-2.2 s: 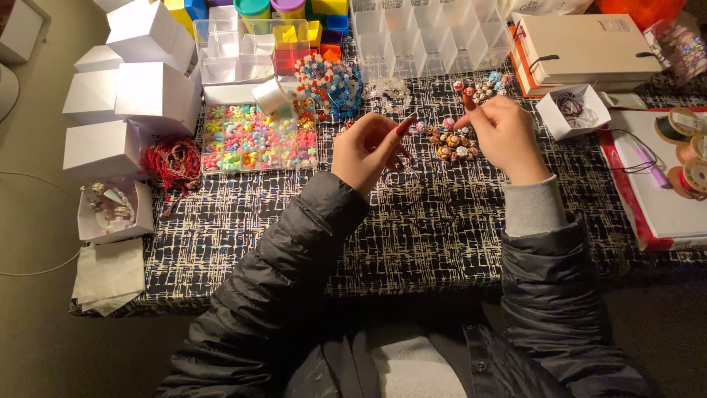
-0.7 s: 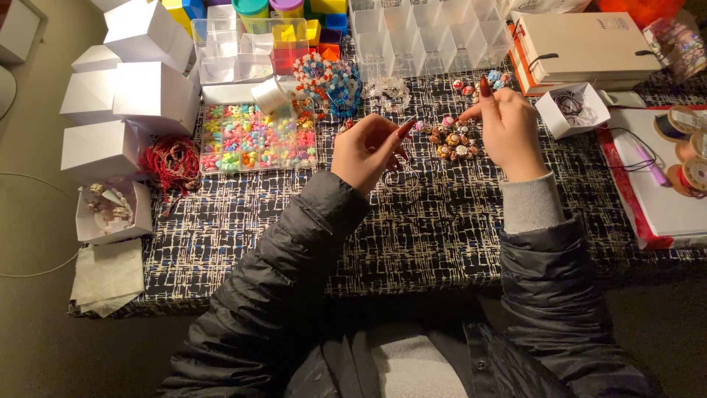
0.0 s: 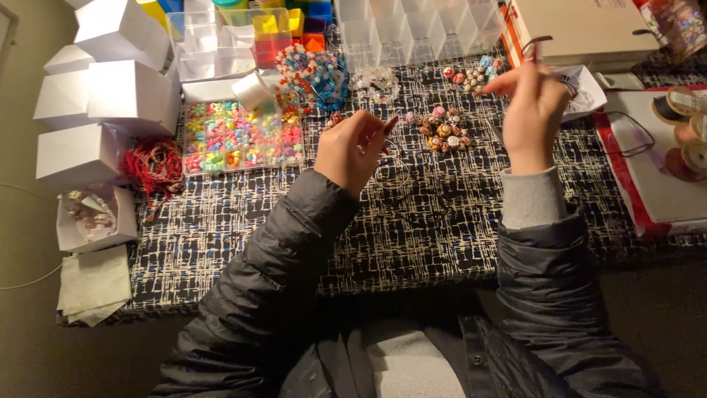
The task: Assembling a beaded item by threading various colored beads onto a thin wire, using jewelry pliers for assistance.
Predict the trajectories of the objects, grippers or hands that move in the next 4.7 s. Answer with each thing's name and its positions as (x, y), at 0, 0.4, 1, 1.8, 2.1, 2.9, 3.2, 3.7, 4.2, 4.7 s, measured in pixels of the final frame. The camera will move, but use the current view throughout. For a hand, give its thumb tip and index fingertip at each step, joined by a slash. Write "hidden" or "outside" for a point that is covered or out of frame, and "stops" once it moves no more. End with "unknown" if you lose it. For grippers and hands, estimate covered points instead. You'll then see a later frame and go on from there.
left hand: (386, 131)/(380, 133) (387, 140)/(384, 143) (387, 142)/(384, 145) (388, 144)/(384, 148) (388, 145)/(385, 147) (387, 146)/(384, 148) (386, 145)/(383, 147) (388, 145)/(384, 146) (383, 134)/(380, 138) (323, 80)/(320, 82)
right hand: (528, 60)/(488, 86) (459, 94)/(447, 114) (449, 100)/(446, 122) (447, 100)/(445, 130) (453, 94)/(449, 126) (446, 137)/(448, 134) (446, 156)/(448, 142) (449, 150)/(450, 135) (454, 154)/(449, 141) (479, 106)/(480, 103)

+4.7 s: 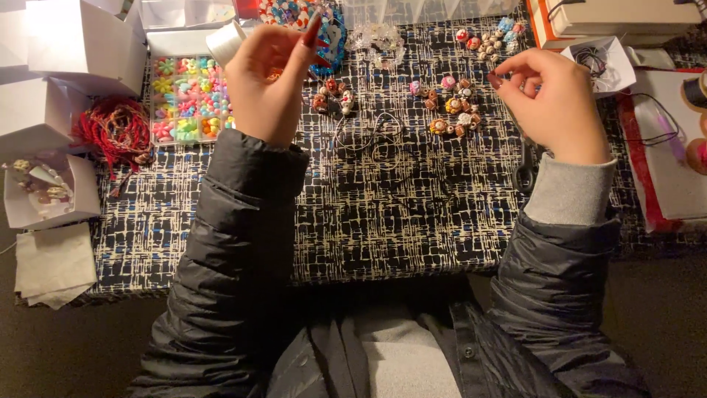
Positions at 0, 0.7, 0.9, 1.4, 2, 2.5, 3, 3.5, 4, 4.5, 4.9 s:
thin white beading thread: (318, 15) (353, 31) (358, 34) (364, 45) (384, 71) hidden hidden hidden hidden hidden hidden
left hand: (314, 39)/(310, 41) (343, 57)/(339, 63) (350, 59)/(343, 65) (360, 63)/(350, 71) (369, 88)/(363, 95) (376, 102)/(370, 108) (375, 106)/(372, 108) stops
right hand: (496, 81)/(498, 77) (506, 82)/(497, 112) (507, 77)/(501, 109) (484, 129)/(491, 110) (480, 137)/(493, 119) (471, 136)/(489, 122) (460, 132)/(479, 120) (442, 130)/(472, 117) (450, 119)/(471, 110) (457, 116)/(459, 109) (452, 115)/(451, 107)

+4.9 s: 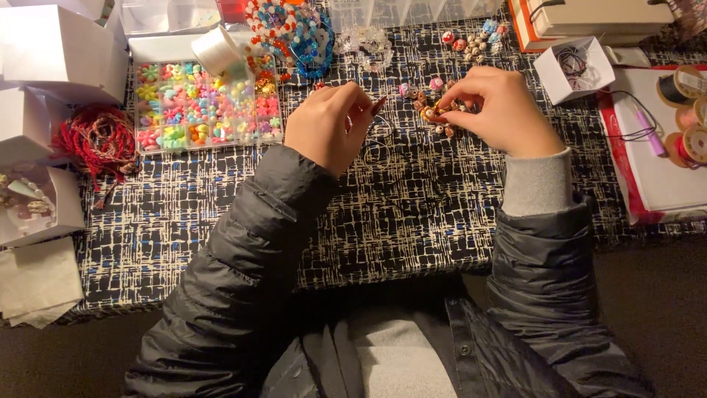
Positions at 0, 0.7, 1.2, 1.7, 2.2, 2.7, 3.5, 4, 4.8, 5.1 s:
thin white beading thread: hidden (361, 61) (346, 38) (356, 48) (358, 46) stops
left hand: (366, 110)/(363, 112) (356, 76)/(346, 88) (338, 61)/(336, 69) (347, 67)/(344, 75) (344, 71)/(344, 76) (349, 70)/(345, 77) stops
right hand: (444, 115)/(442, 107) (444, 133)/(443, 119) (452, 124)/(450, 113) (453, 121)/(450, 111) (459, 120)/(457, 112) (456, 122)/(452, 114) (446, 108)/(441, 104) (441, 99)/(427, 91) (449, 116)/(440, 88) (441, 119)/(436, 88)

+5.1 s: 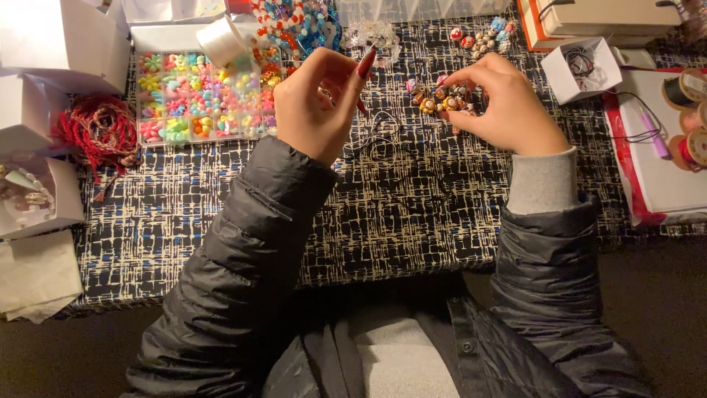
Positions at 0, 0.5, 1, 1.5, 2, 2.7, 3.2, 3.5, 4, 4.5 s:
right hand: (448, 117)/(444, 86) (444, 116)/(444, 97) (434, 118)/(434, 107) (442, 115)/(441, 102) (453, 119)/(452, 97) (441, 121)/(443, 97) (438, 116)/(442, 98) (440, 113)/(443, 101) (482, 84)/(484, 70) (483, 127)/(478, 108)

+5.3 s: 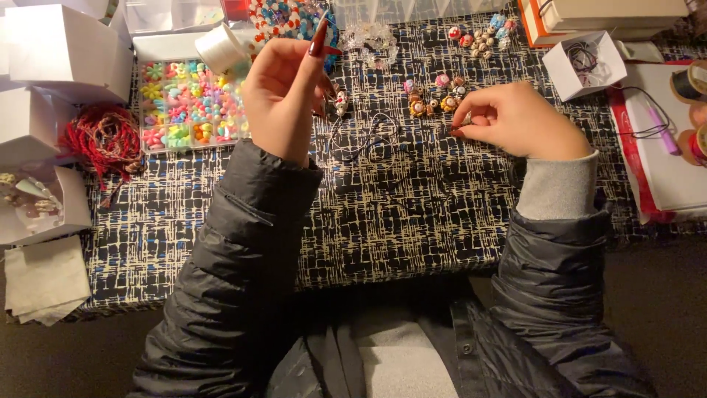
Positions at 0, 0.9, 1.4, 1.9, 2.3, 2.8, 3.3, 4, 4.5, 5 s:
thin white beading thread: (328, 11) (333, 20) (338, 24) (373, 52) (382, 54) (414, 96) (418, 104) (416, 107) (407, 117) (403, 117)
brown patterned bead: (453, 129) (465, 133) (477, 147) (476, 104) (476, 65) (439, 85) (423, 96) (421, 98) (405, 111) (398, 111)
left hand: (317, 50)/(315, 54) (324, 55)/(323, 58) (327, 57)/(326, 62) (361, 77)/(358, 83) (365, 84)/(362, 79) (395, 116)/(392, 114) (399, 122)/(397, 121) (397, 125)/(395, 125) (397, 127)/(391, 130) (397, 123)/(391, 119)
right hand: (459, 136)/(455, 131) (470, 141)/(465, 132) (479, 149)/(478, 147) (487, 110)/(484, 96) (482, 71)/(479, 60) (447, 86)/(437, 77) (431, 95)/(422, 86) (428, 97)/(419, 86) (410, 114)/(403, 102) (401, 111)/(406, 112)

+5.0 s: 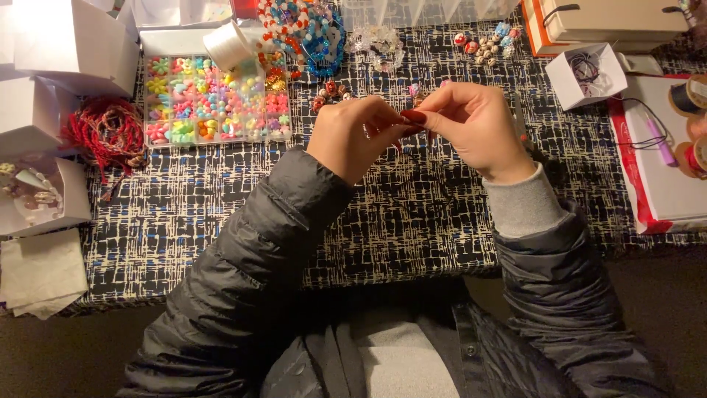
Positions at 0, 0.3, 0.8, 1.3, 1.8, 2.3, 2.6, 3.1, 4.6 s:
thin white beading thread: (411, 119) (407, 115) (405, 108) (429, 74) (462, 35) (469, 71) (462, 84) (471, 144) (416, 159)
brown patterned bead: (407, 113) (403, 112) (396, 112) (366, 70) (364, 70) (367, 117) (367, 124) (367, 136) hidden
left hand: (405, 125)/(399, 120) (404, 120)/(400, 109) (396, 116)/(394, 109) (360, 76)/(359, 65) (359, 80)/(357, 68) (363, 116)/(369, 113) (381, 111)/(392, 93) (434, 198)/(447, 165) (409, 110)/(408, 117)
right hand: (410, 113)/(415, 114) (410, 107)/(415, 109) (415, 107)/(422, 109) (509, 47)/(501, 52) (577, 66)/(614, 38) (598, 85)/(601, 76) (548, 100)/(557, 109) (541, 93)/(538, 104) (415, 141)/(412, 141)

